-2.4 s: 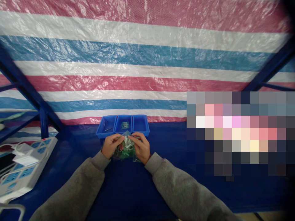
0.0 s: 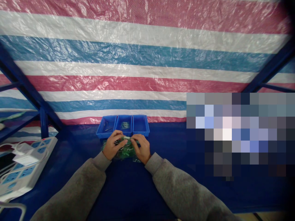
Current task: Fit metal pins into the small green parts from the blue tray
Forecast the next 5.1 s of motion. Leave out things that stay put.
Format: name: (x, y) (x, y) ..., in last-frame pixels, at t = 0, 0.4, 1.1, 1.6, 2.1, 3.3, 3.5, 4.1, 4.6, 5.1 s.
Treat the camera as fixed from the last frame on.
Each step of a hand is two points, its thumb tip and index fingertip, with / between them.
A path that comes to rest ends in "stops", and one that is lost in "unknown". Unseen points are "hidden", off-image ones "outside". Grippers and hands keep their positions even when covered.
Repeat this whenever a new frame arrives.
small clear bag with green parts: (127, 140) (125, 136) (126, 137) (127, 137) (127, 139) (122, 125) (125, 126) stops
left hand: (126, 141)/(127, 139) (125, 139)/(122, 131) (126, 140)/(124, 133) (124, 139)/(125, 134) (125, 139)/(123, 136) (119, 122)/(117, 116) (119, 126)/(119, 123) (123, 136)/(124, 135) (124, 139)/(126, 137) (125, 140)/(127, 138)
right hand: (133, 141)/(130, 139) (134, 141)/(129, 135) (135, 141)/(130, 136) (132, 142)/(129, 140) (134, 142)/(128, 137) (136, 139)/(133, 134) (136, 139)/(131, 137) (130, 141)/(129, 138) stops

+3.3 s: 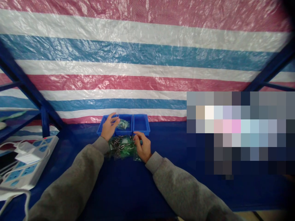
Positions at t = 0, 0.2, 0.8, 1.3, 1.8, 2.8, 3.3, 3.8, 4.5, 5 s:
small bunch of metal pins: hidden hidden hidden hidden hidden (117, 133) (122, 137) (127, 140) (126, 139) (125, 138)
left hand: (120, 121)/(117, 116) (119, 125)/(119, 122) (124, 135)/(125, 135) (125, 138)/(126, 137) (126, 139)/(127, 137) (115, 129)/(119, 128) (124, 136)/(125, 133) (127, 141)/(127, 140) (124, 140)/(125, 140) (123, 139)/(125, 139)
right hand: (137, 138)/(134, 133) (136, 138)/(132, 136) (130, 140)/(130, 137) (130, 140)/(130, 139) (130, 139)/(130, 138) (132, 136)/(131, 137) (134, 138)/(131, 137) stops

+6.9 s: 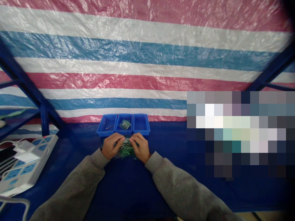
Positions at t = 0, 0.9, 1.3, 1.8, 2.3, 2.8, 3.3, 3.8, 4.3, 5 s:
left hand: (124, 140)/(125, 141) (121, 136)/(122, 136) (123, 138)/(127, 135) (124, 139)/(123, 137) (125, 140)/(125, 136) (124, 139)/(125, 139) (122, 137)/(121, 144) (125, 140)/(126, 139) (124, 140)/(121, 146) (124, 140)/(126, 137)

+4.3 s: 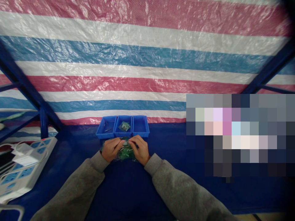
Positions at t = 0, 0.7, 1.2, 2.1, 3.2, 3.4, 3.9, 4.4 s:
small bunch of metal pins: (124, 141) (126, 140) (124, 138) (124, 139) (124, 140) (121, 138) (113, 132) (106, 126)
left hand: (123, 142)/(121, 149) (123, 142)/(126, 139) (123, 140)/(125, 137) (121, 140)/(124, 137) (123, 141)/(122, 146) (119, 138)/(118, 142) (111, 129)/(110, 127) (116, 158)/(117, 140)
right hand: (131, 143)/(128, 142) (130, 143)/(126, 141) (133, 141)/(128, 140) (130, 144)/(126, 141) (131, 142)/(129, 142) (132, 142)/(128, 141) (132, 142)/(128, 142) (127, 159)/(128, 143)

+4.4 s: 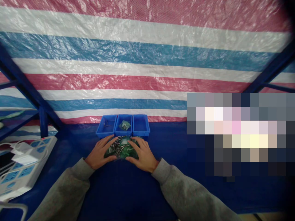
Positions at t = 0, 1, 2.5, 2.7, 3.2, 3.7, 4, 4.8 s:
left hand: (116, 157)/(117, 139) (123, 134)/(124, 132) (124, 141)/(124, 140) (122, 139)/(123, 138) (122, 138)/(123, 138) (121, 137)/(123, 135) (123, 137)/(123, 131) (123, 140)/(124, 138)
right hand: (128, 159)/(129, 142) (125, 150)/(126, 144) (132, 138)/(130, 138) (138, 138)/(135, 136) (137, 133)/(133, 134) (132, 142)/(129, 133) (133, 142)/(128, 137) (130, 142)/(129, 139)

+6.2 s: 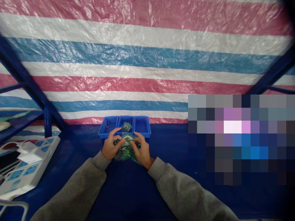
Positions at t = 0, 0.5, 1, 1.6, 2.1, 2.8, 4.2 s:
left hand: (124, 140)/(123, 132) (123, 141)/(126, 136) (122, 139)/(124, 139) (126, 142)/(125, 141) (125, 141)/(125, 138) (123, 140)/(126, 139) (125, 141)/(125, 140)
right hand: (132, 143)/(133, 134) (135, 143)/(129, 137) (131, 143)/(129, 140) (131, 143)/(130, 146) (130, 144)/(129, 145) (134, 141)/(131, 140) (131, 143)/(130, 144)

